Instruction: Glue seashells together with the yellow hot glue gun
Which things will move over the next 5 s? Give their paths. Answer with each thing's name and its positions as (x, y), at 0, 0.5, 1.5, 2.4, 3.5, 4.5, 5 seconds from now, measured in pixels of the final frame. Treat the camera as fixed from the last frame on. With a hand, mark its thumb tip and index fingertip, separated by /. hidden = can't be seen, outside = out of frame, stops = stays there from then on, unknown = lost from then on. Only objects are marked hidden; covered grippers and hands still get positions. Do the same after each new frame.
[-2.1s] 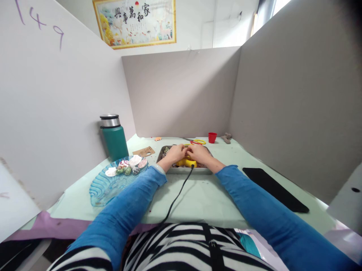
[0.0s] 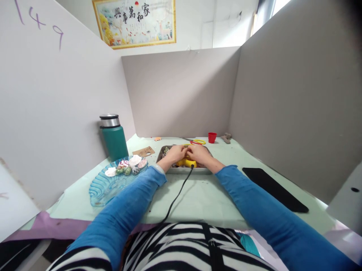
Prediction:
left hand: (187, 149)/(184, 153) (186, 149)/(185, 153) (187, 149)/(185, 154) (187, 149)/(185, 154) (186, 145)/(185, 147) stops
right hand: (188, 152)/(188, 154) (188, 152)/(188, 154) (188, 153)/(187, 154) (188, 153)/(187, 154) (186, 148)/(188, 153) (184, 149)/(185, 152) (185, 147)/(186, 146)

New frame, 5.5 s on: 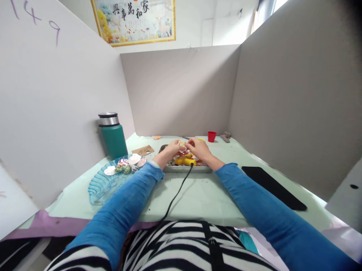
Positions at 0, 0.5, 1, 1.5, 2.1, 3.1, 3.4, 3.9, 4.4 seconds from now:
left hand: (188, 149)/(186, 146) (189, 147)/(185, 146) (188, 143)/(185, 145) (187, 142)/(186, 145) (185, 143)/(184, 145) (184, 145)/(183, 146) (186, 144)/(184, 146) (187, 142)/(186, 146) (180, 140)/(179, 143)
right hand: (186, 144)/(187, 146) (187, 143)/(190, 145) (187, 143)/(190, 146) (187, 143)/(189, 145) (186, 144)/(188, 147) (185, 147)/(187, 151) (185, 147)/(187, 151) (185, 145)/(187, 149) (181, 150)/(190, 156)

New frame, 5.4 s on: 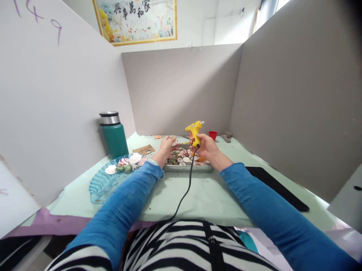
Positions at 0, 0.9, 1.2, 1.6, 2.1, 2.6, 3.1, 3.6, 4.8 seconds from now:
white seashell piece: (174, 142) (177, 142) (178, 144) (177, 143) (178, 143) (178, 143) (178, 143) (185, 142) hidden
left hand: (177, 137)/(175, 138) (181, 140)/(179, 139) (182, 142)/(180, 141) (181, 143)/(180, 141) (180, 143)/(180, 142) (181, 143)/(180, 142) (181, 143)/(179, 141) (187, 140)/(185, 140) (193, 159)/(201, 158)

